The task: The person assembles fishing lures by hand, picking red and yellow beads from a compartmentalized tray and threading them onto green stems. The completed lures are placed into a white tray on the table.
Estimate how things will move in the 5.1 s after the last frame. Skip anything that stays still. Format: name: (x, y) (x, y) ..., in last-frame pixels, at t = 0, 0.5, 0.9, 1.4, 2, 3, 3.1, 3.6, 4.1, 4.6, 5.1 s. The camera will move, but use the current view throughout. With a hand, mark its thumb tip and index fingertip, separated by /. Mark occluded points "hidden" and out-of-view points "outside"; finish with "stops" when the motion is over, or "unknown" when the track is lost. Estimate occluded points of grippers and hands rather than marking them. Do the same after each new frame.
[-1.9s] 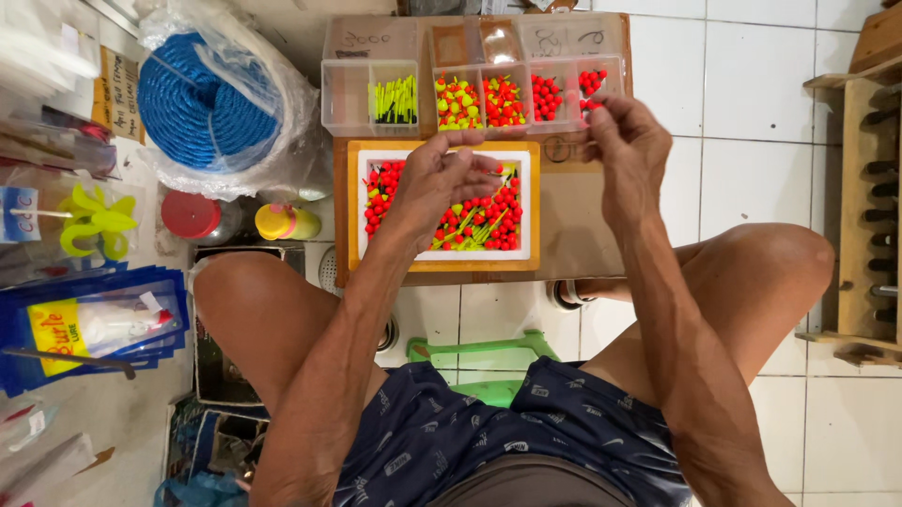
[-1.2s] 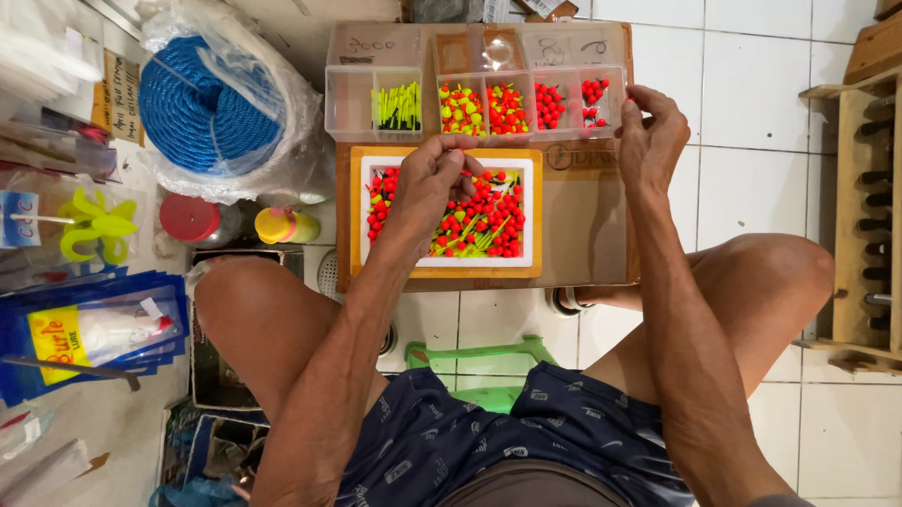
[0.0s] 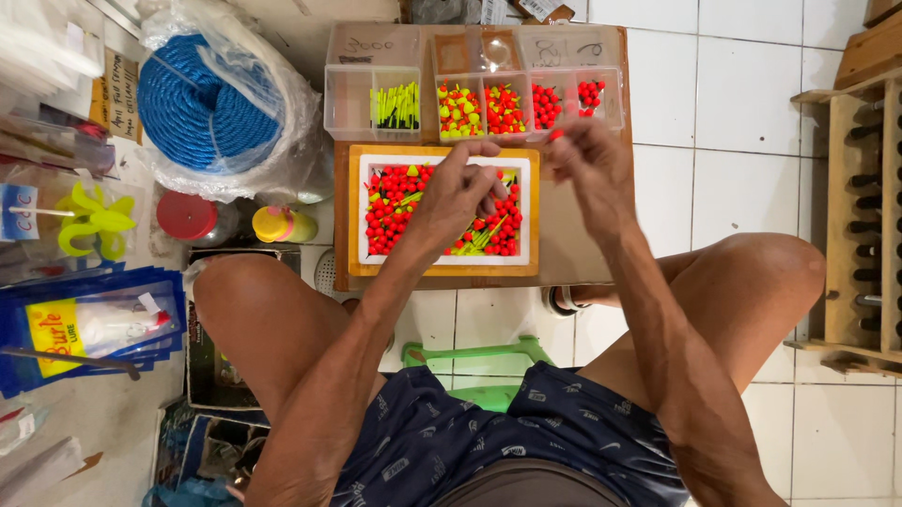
red bead float: (555, 135) (582, 110) (576, 109) hidden hidden hidden hidden hidden hidden hidden hidden
red bead float: hidden hidden hidden hidden hidden (541, 147) (578, 117) hidden hidden hidden hidden
left hand: (492, 169)/(497, 152) (468, 162)/(487, 159) (469, 162)/(487, 160) (454, 148)/(473, 140) (460, 153)/(476, 145) (456, 153)/(473, 144) (456, 153)/(475, 149) (449, 147)/(468, 145) (447, 146)/(465, 145) (423, 133)/(437, 124) (474, 167)/(488, 150)
right hand: (557, 141)/(554, 134) (586, 118)/(577, 106) (580, 114)/(572, 104) (546, 147)/(531, 142) (499, 187)/(499, 182) (545, 146)/(539, 132) (577, 120)/(575, 112) (591, 109)/(575, 111) (555, 127)/(538, 126) (488, 226)/(491, 224) (497, 167)/(495, 138)

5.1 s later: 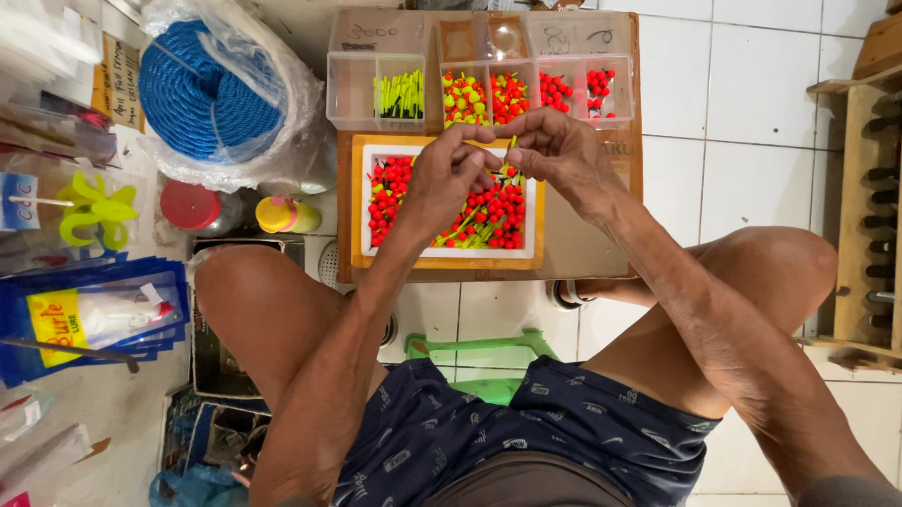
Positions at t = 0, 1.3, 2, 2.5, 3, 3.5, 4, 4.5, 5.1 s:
left hand: (479, 155)/(493, 138) (399, 87)/(415, 78) (443, 144)/(459, 134) (470, 164)/(482, 156) (491, 155)/(512, 149) (491, 150)/(511, 138) (497, 162)/(509, 151) (500, 154)/(507, 159) (509, 164)/(512, 151)
right hand: (502, 156)/(500, 126) (530, 162)/(523, 157) (513, 217)/(505, 196) (506, 214)/(498, 205) (500, 190)/(491, 168) (509, 178)/(496, 143) (520, 154)/(512, 146) (624, 88)/(613, 83) (510, 179)/(500, 168)

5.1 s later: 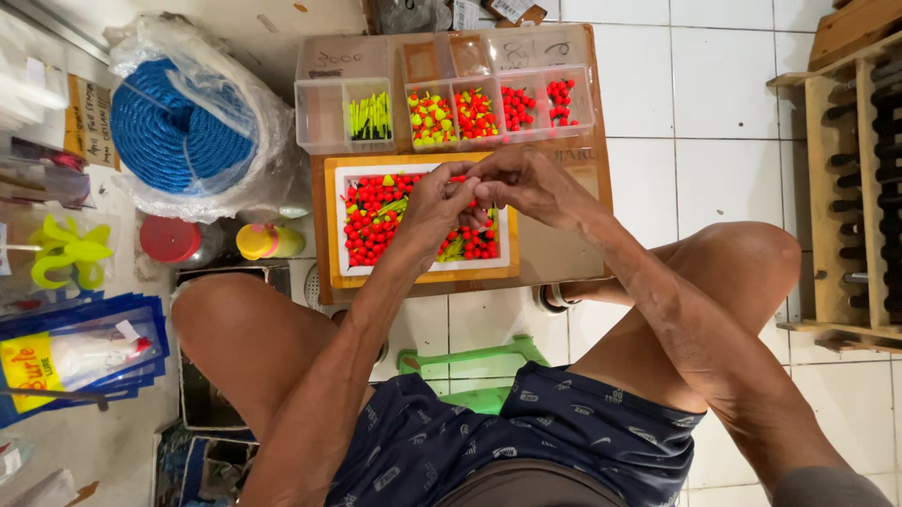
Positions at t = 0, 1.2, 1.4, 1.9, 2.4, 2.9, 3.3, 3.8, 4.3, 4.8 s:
red bead float: hidden (466, 179) (463, 180) (463, 178) (486, 155) (512, 130) (532, 116) (562, 81) hidden hidden
left hand: (476, 180)/(479, 167) (465, 178)/(473, 159) (457, 172)/(470, 158) (460, 175)/(468, 161) (465, 188)/(475, 156) (460, 179)/(465, 150) (467, 175)/(469, 156) (467, 176)/(473, 166) (443, 170)/(465, 164) (446, 167)/(462, 152)
right hand: (476, 194)/(466, 184) (568, 88)/(563, 74) (571, 84)/(572, 66) (581, 81)/(576, 71) (456, 192)/(448, 174) (520, 134)/(511, 116) (536, 126)/(530, 109) (561, 87)/(554, 77) (579, 79)/(571, 70) (461, 194)/(456, 176)

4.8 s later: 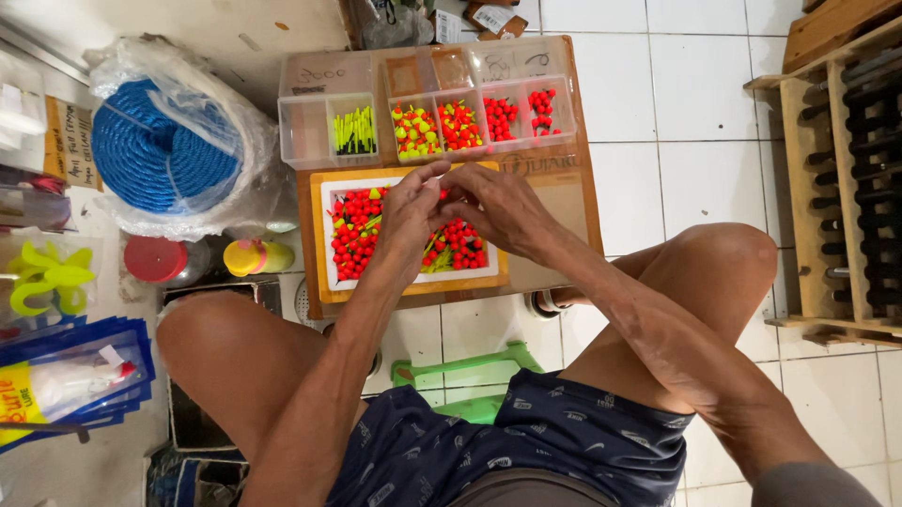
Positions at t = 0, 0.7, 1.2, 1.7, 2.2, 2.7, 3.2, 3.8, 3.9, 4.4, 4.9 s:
red bead float: hidden (483, 148) (524, 113) hidden hidden hidden hidden hidden hidden hidden hidden
left hand: (430, 179)/(446, 165) (417, 170)/(437, 158) (413, 167)/(430, 160) (398, 163)/(416, 147) (403, 167)/(421, 151) (413, 172)/(430, 159) (421, 218)/(434, 215) (419, 234)/(435, 223) (424, 238)/(433, 229) (402, 236)/(421, 245) (412, 232)/(422, 241)
right hand: (447, 206)/(440, 188) (482, 155)/(481, 140) (530, 115)/(526, 110) (502, 160)/(485, 151) (449, 218)/(438, 208) (454, 217)/(450, 212) (451, 202)/(442, 192) (467, 187)/(456, 170) (463, 188)/(454, 169) (554, 99)/(546, 91) (557, 113)/(548, 100)

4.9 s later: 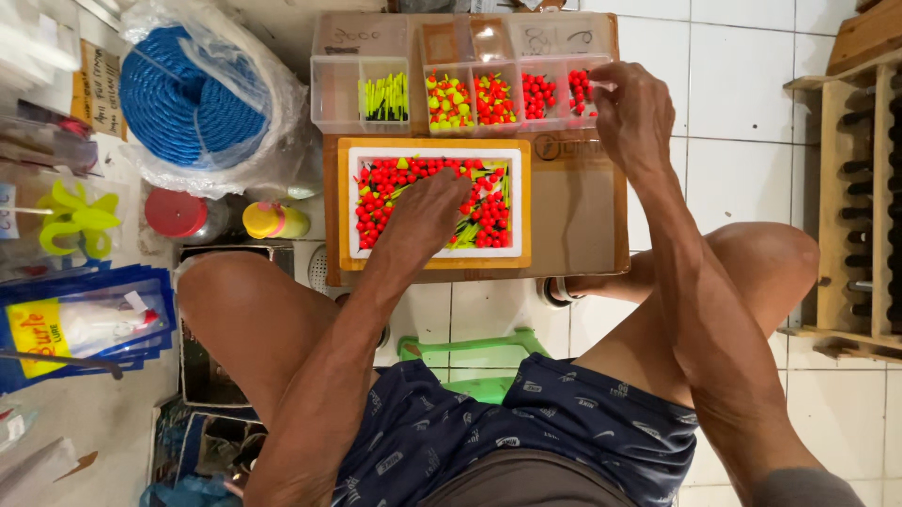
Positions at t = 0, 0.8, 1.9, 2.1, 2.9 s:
left hand: (438, 204)/(448, 214) (461, 178)/(462, 176) (423, 156)/(442, 155) (421, 163)/(437, 164) (430, 197)/(443, 178)
right hand: (600, 91)/(591, 77) (477, 191)/(474, 181) (482, 188)/(473, 183) (488, 182)/(479, 168) (479, 184)/(481, 175)

